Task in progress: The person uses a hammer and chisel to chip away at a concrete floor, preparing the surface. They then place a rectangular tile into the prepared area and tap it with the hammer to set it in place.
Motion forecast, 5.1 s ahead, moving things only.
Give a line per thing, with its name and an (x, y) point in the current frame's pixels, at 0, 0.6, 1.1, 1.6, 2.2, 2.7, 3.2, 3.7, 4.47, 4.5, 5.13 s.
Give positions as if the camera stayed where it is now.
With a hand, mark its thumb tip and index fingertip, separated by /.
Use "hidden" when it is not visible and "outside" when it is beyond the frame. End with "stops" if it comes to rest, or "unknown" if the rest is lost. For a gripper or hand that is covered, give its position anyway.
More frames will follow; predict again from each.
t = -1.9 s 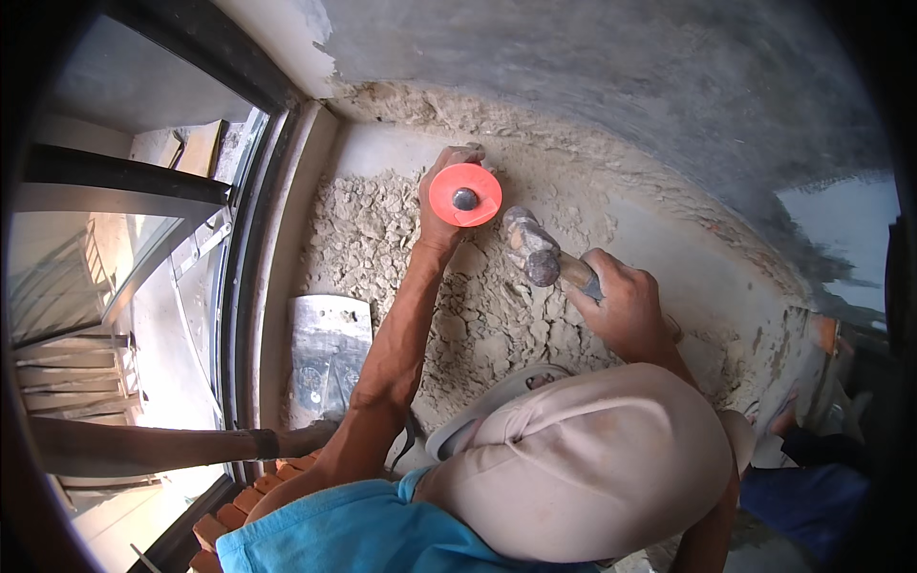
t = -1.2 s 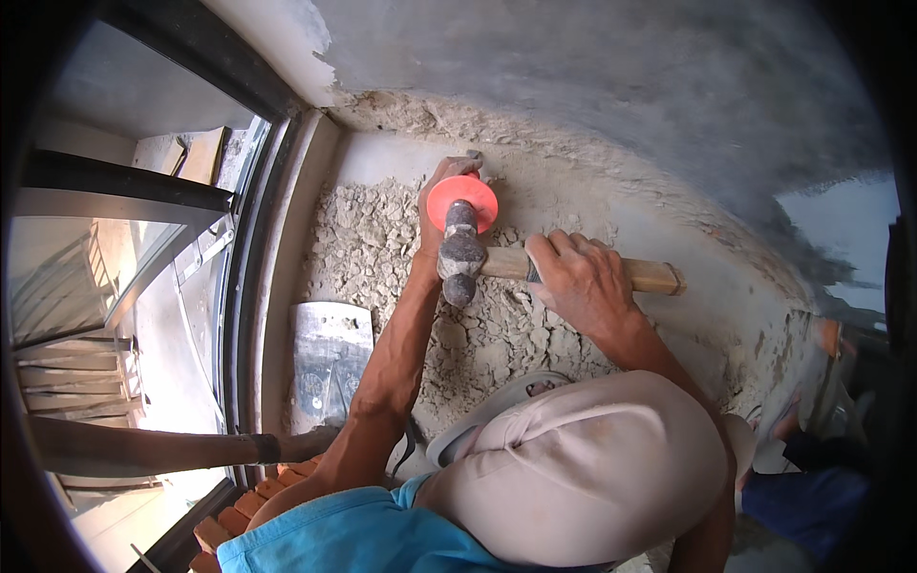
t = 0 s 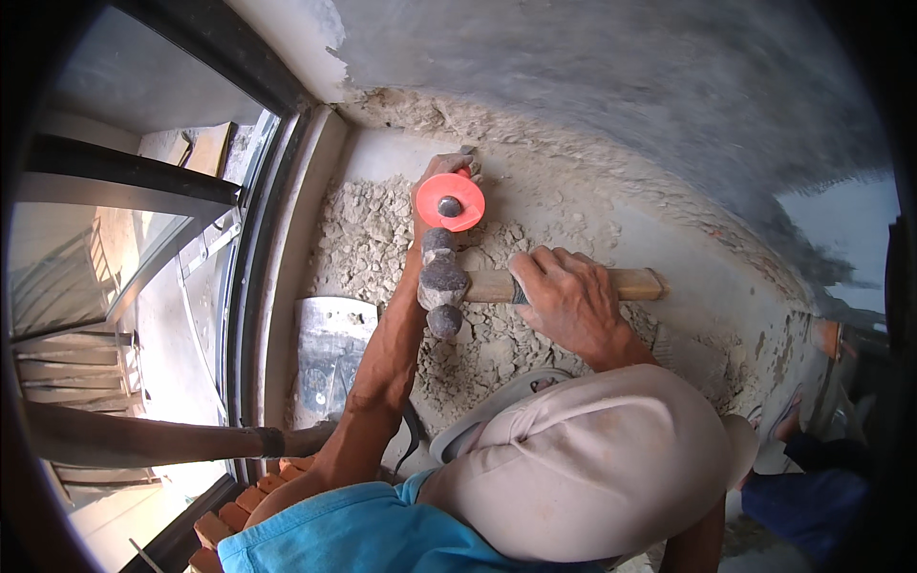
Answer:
chisel with orange hand guard: (453, 193) (453, 197) (454, 194) (459, 196) (464, 197) (466, 193) (471, 207) (484, 210) (479, 199) (467, 198) (461, 194)
ball-peen hammer with wooden handle: (497, 286) (494, 258) (496, 252) (500, 267) (508, 264) (507, 258) (516, 274) (549, 279) (549, 277) (554, 282) (686, 332)
left hand: (473, 198)/(467, 171) (468, 211)/(464, 184) (468, 205)/(465, 179) (471, 204)/(469, 178) (474, 199)/(473, 174) (478, 194)/(477, 168) (489, 199)/(490, 170) (496, 201)/(500, 172) (496, 195)/(489, 167) (491, 196)/(483, 169) (494, 202)/(486, 175)
right hand: (519, 292)/(526, 275) (521, 255)/(525, 248) (519, 252)/(521, 249) (521, 281)/(529, 261) (532, 264)/(534, 261) (532, 256)/(534, 252) (534, 289)/(543, 266) (563, 297)/(570, 272) (568, 297)/(574, 272) (572, 300)/(578, 274) (683, 356)/(692, 340)

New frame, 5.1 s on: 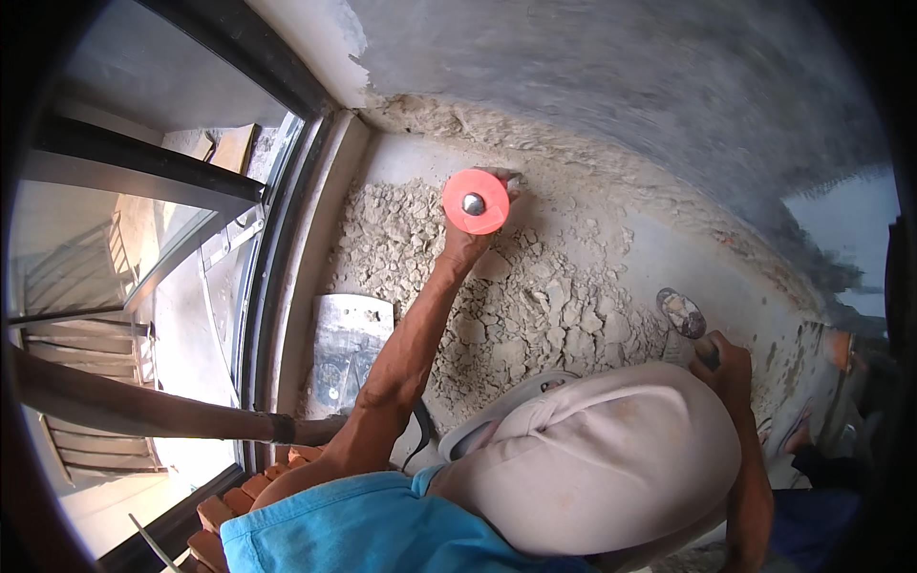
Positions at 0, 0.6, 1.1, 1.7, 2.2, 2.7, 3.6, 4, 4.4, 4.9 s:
chisel with orange hand guard: (481, 198) (547, 232) (554, 229) (576, 247) (602, 249) (531, 204) (542, 182) (470, 183) (528, 196) (551, 224)
ball-peen hammer with wooden handle: (698, 338) (737, 359) (771, 386) (771, 390) (768, 386) (769, 395) (750, 385) (741, 384) stops
left hand: (513, 206)/(506, 179) (566, 230)/(566, 208) (562, 221)/(565, 205) (591, 243)/(595, 224) (621, 251)/(626, 239) (567, 206)/(560, 188) (579, 182)/(568, 171) (504, 177)/(495, 172) (562, 194)/(552, 184) (584, 227)/(582, 210)
right hand: (694, 363)/(704, 346) (728, 385)/(739, 360) (764, 416)/(763, 395) (766, 419)/(763, 411) (763, 419)/(759, 417) (762, 429)/(756, 420) (748, 414)/(747, 415) (739, 413)/(740, 416) stops

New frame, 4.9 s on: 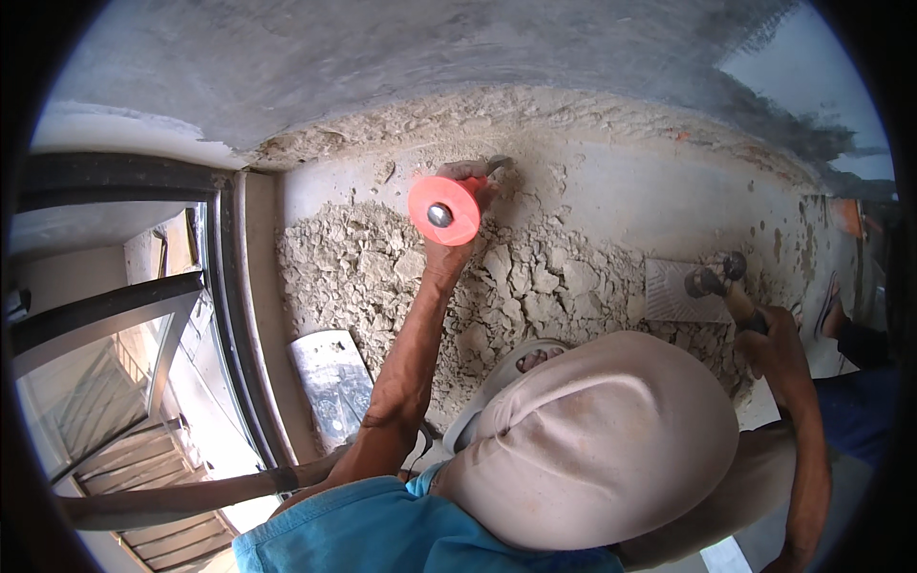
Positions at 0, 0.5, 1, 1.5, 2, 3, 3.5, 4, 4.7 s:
chisel with orange hand guard: (457, 199) (450, 192) (464, 192) (430, 189) (478, 188) (553, 180) (558, 176) (554, 181) (553, 173)
ball-peen hammer with wooden handle: (735, 298) (732, 298) (729, 297) (724, 296) (723, 294) (706, 251) (683, 252) (642, 246) (628, 233)
left hand: (494, 186)/(484, 170) (479, 183)/(470, 162) (497, 186)/(480, 163) (461, 168)/(445, 154) (506, 178)/(493, 153) (559, 177)/(541, 147) (558, 175)/(542, 145) (557, 174)/(539, 148) (553, 161)/(537, 139)
right hand: (747, 338)/(750, 341) (745, 336)/(749, 342) (741, 334)/(747, 339) (735, 337)/(740, 330) (738, 332)/(742, 334) (689, 290)/(692, 279) (666, 285)/(674, 271) (640, 263)/(646, 243) (630, 263)/(639, 240)

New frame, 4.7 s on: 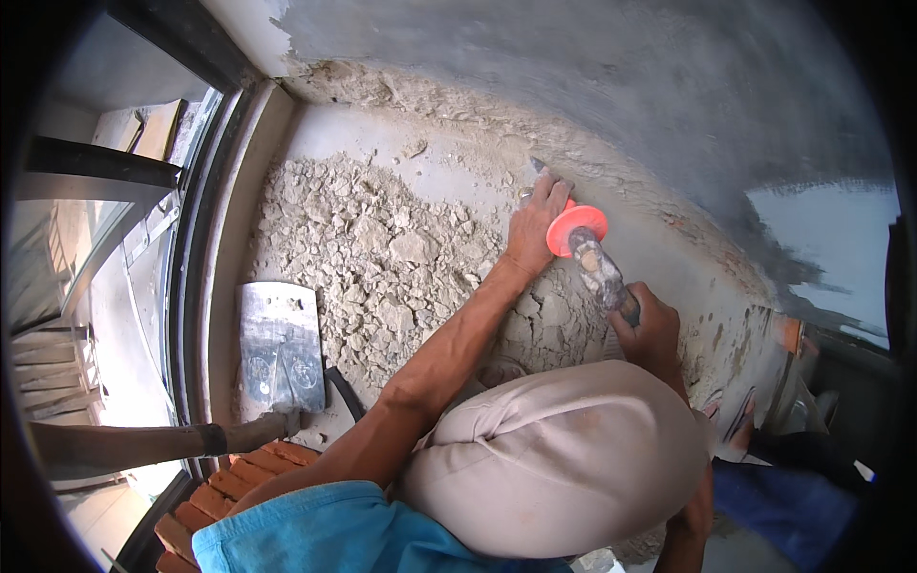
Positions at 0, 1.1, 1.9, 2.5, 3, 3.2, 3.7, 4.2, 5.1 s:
chisel with orange hand guard: (569, 218) (538, 210) (415, 147) (485, 155) (481, 147) (488, 153) (535, 164) (469, 137) (510, 189)
ball-peen hammer with wooden handle: (616, 291) (662, 313) (638, 325) (626, 326) (621, 326) (623, 327) (633, 327) (636, 329) (655, 328)
left hand: (573, 208)/(567, 184) (555, 223)/(548, 193) (452, 142)/(439, 133) (522, 158)/(511, 148) (519, 153)/(509, 143) (523, 158)/(513, 148) (568, 172)/(559, 162) (504, 139)/(492, 134) (526, 204)/(518, 187)
right hand: (610, 316)/(624, 299) (635, 337)/(629, 335) (618, 362)/(610, 356) (610, 361)/(604, 355) (604, 361)/(598, 357) (606, 364)/(602, 360) (615, 364)/(610, 360) (617, 364)/(612, 359) (627, 350)/(624, 346)

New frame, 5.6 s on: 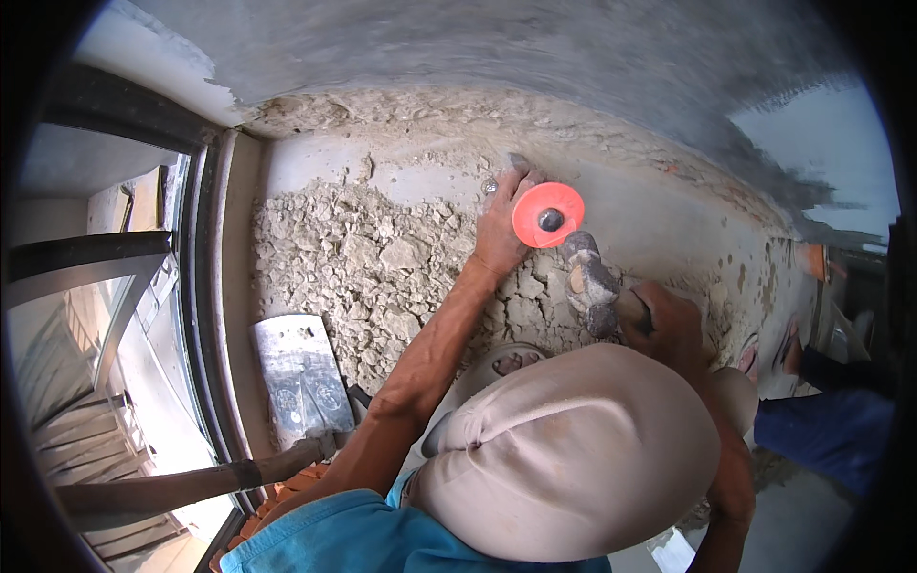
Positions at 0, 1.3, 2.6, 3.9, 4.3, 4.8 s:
chisel with orange hand guard: (542, 205) (530, 227) (541, 220) (558, 204) (562, 205) (568, 204)
ball-peen hammer with wooden handle: (620, 302) (591, 321) (600, 317) (617, 304) (611, 290) (625, 309)
left hand: (551, 214)/(541, 176) (540, 227)/(536, 197) (554, 218)/(550, 189) (566, 206)/(561, 175) (567, 209)/(563, 176) (582, 217)/(571, 174)
right hand: (622, 318)/(634, 298) (613, 324)/(612, 309) (615, 327)/(616, 303) (623, 313)/(628, 284) (621, 312)/(625, 284) (628, 320)/(635, 297)

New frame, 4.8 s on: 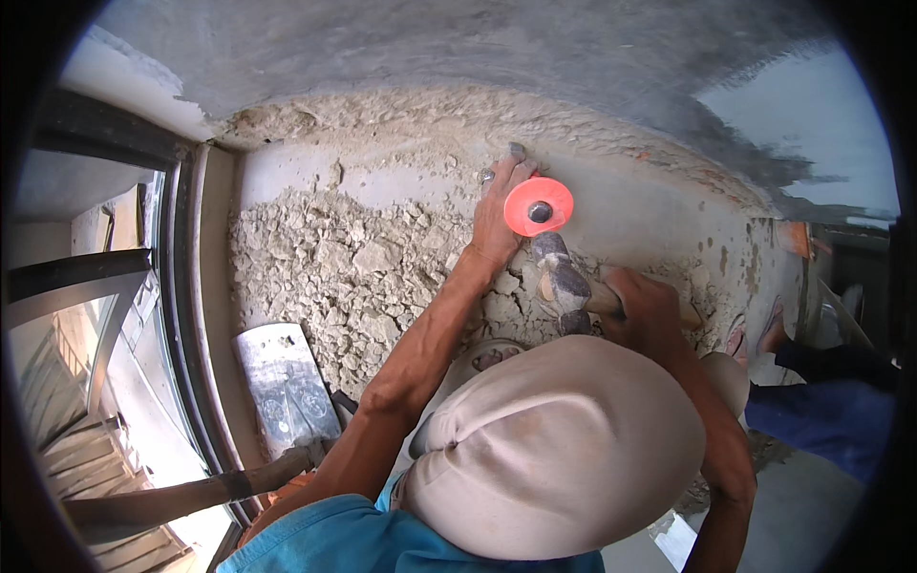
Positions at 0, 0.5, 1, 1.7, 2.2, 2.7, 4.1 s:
chisel with orange hand guard: (534, 196) (532, 191) (527, 188) (580, 213) (576, 205) (606, 224) (639, 220)
ball-peen hammer with wooden handle: (599, 297) (588, 278) (621, 296) (652, 298) (632, 301) (675, 295) (678, 289)
left hand: (549, 209)/(535, 167) (546, 208)/(535, 166) (556, 206)/(542, 165) (592, 220)/(592, 184) (590, 211)/(590, 178) (619, 241)/(619, 195) (637, 224)/(648, 198)
right hand: (602, 308)/(608, 284) (596, 297)/(603, 269) (629, 318)/(635, 283) (673, 299)/(674, 280) (660, 289)/(657, 278) (678, 315)/(685, 285) (688, 311)/(694, 290)

